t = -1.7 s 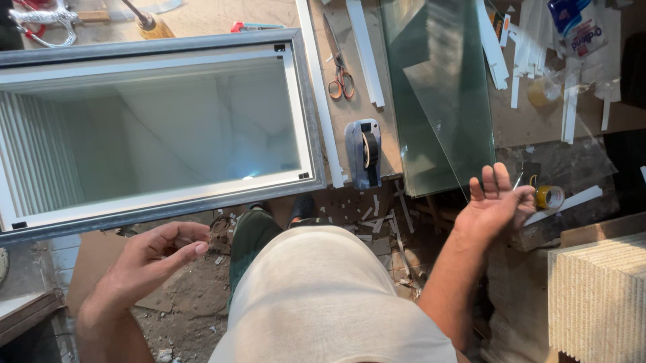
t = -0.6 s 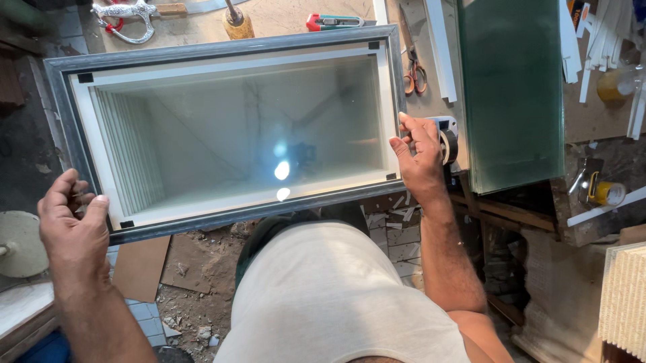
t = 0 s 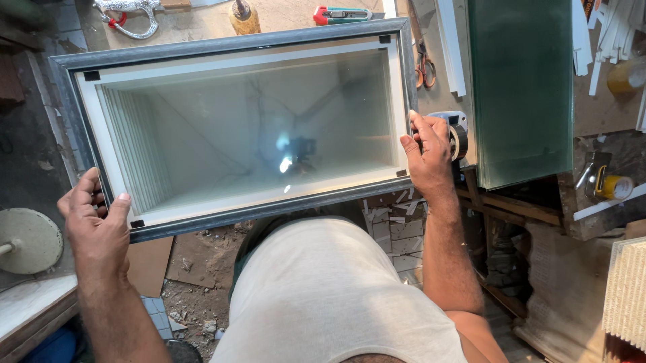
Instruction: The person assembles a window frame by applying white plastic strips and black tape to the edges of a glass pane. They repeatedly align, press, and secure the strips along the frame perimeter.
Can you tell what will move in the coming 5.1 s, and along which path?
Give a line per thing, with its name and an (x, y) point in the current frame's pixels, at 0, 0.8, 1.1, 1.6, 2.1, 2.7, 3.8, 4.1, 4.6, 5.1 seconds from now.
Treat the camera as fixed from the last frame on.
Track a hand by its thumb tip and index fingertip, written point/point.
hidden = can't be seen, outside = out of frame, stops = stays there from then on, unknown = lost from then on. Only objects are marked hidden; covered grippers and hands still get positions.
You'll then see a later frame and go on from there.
long white plastic strip: (390, 10) hidden hidden hidden (430, 129) (265, 199) stops
long white plastic strip: hidden hidden hidden hidden hidden hidden hidden (435, 152) (215, 153) (237, 64)
left hand: (127, 199)/(99, 174) (112, 219)/(95, 206) (113, 218)/(104, 199) (113, 217)/(106, 199) (106, 211)/(74, 207) (230, 211)/(222, 203) (125, 225)/(115, 219) (136, 203)/(125, 200) (285, 190)/(287, 182) (79, 84)/(64, 79)
right hand: (403, 136)/(410, 113) (432, 161)/(446, 159) (434, 165)/(476, 157) (409, 170)/(420, 164) (435, 172)/(445, 170) (440, 171)/(448, 165) (424, 168)/(424, 168) (435, 168)/(443, 167) (311, 208)/(324, 200) (395, 41)/(409, 31)

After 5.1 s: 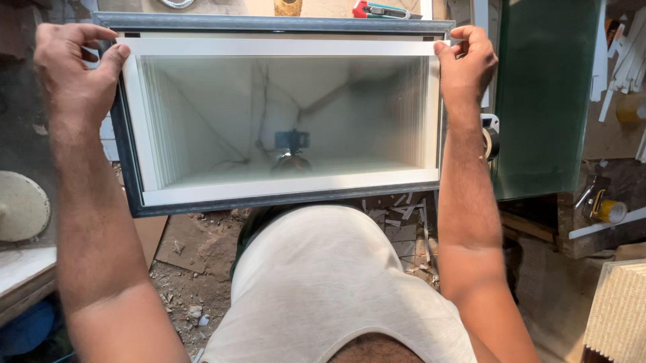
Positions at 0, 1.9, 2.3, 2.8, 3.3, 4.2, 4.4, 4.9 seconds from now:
short white plastic strip: hidden (512, 38) (464, 96) (445, 110) stops
piece of black tape: hidden hidden hidden hidden hidden (483, 176) (482, 177) (472, 192)
right hand: (437, 45)/(453, 37) (506, 74)/(514, 76) (444, 145)/(443, 149) (430, 150)/(448, 141) (492, 171)/(500, 170) (484, 180)/(480, 184) (480, 178)/(483, 185) (472, 191)/(468, 191)

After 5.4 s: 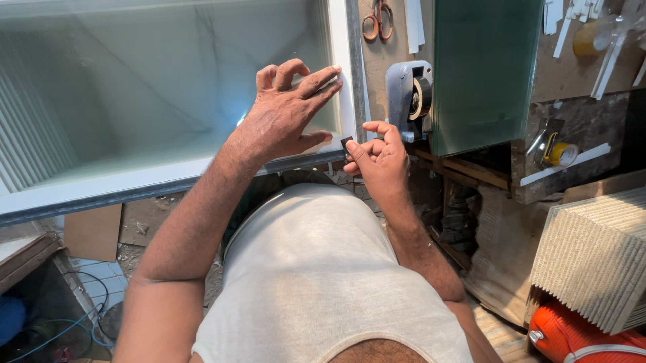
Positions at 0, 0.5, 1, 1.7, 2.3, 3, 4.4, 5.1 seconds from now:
piece of black tape: hidden hidden hidden hidden (420, 133) (389, 136) outside outside
left hand: (326, 146)/(335, 87) (326, 146)/(334, 88) (325, 146)/(334, 87) (324, 148)/(334, 90) (324, 149)/(333, 91) (381, 141)/(379, 117) (332, 10)/outside (326, 7)/outside
right hand: (351, 142)/(366, 126) (346, 142)/(363, 130) (347, 159)/(374, 134) (421, 125)/(418, 130) (414, 135)/(421, 142) (373, 153)/(389, 130) outside outside

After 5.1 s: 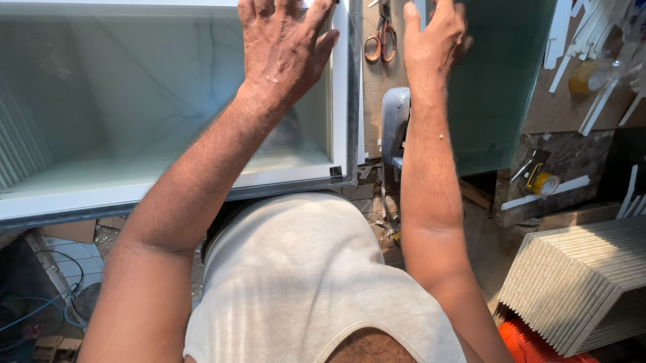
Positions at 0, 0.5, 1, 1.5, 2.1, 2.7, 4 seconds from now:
short white plastic strip: hidden (417, 16) (426, 39) (288, 98) (261, 122) (157, 137) outside
grey tape dispenser: (396, 126) (396, 126) (396, 126) (404, 129) (401, 126) (401, 135) (331, 139)
piece of black tape: hidden hidden hidden hidden hidden (400, 165) (246, 264)
left hand: (328, 34)/outside (330, 34)/outside (347, 29)/outside (301, 122)/(301, 105) (267, 149)/(272, 136) (154, 164)/(140, 135) outside
right hand: (409, 4)/(431, 10) (408, 38)/(429, 44) (425, 48)/(423, 59) (397, 165)/(428, 157) (401, 152)/(394, 156) (394, 161)/(399, 167) (236, 255)/(243, 262)

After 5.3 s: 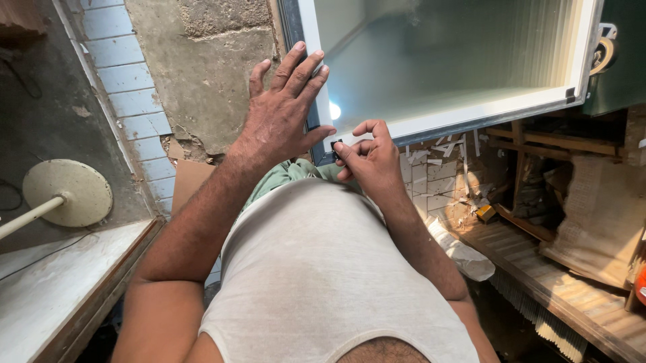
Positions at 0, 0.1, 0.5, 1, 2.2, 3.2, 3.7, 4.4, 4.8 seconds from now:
short white plastic strip: (317, 66) (317, 64) (317, 66) (314, 64) (316, 79) stops
grey tape dispenser: (602, 48) (602, 48) (602, 48) (602, 48) (593, 62) (598, 56) stops
piece of black tape: hidden hidden hidden hidden (593, 82) (590, 77) (429, 36) outside outside
left hand: (332, 134)/(321, 72) (331, 133)/(322, 71) (331, 135)/(321, 72) (329, 139)/(310, 62) (290, 188)/(304, 162) (503, 109)/(490, 81) (411, 55)/(402, 50) (322, 14)/outside (320, 18)/outside
right hand: (339, 144)/(355, 133) (337, 142)/(354, 131) (329, 144)/(355, 131) (379, 159)/(407, 143) (599, 83)/(588, 88) (579, 92)/(592, 75) (432, 88)/outside outside outside

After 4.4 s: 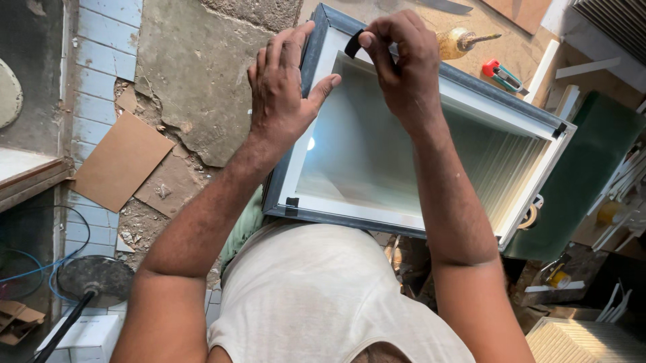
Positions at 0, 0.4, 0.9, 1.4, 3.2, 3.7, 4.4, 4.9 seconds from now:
piece of black tape: (354, 43) (343, 35) (341, 34) (344, 35) hidden hidden (362, 54) (362, 54)
grey rectangular window frame: hidden hidden hidden hidden hidden hidden (557, 237) (404, 146)
left hand: (337, 79)/(306, 21) (334, 80)/(304, 26) (334, 81)/(304, 27) (338, 80)/(304, 26) (281, 250)/(269, 219) (357, 252)/(350, 216) (367, 261)/(348, 220) (285, 204)/(260, 182)
right hand: (360, 33)/(371, 37) (348, 27)/(355, 26) (335, 45)/(374, 9) (327, 83)/(346, 38) unknown

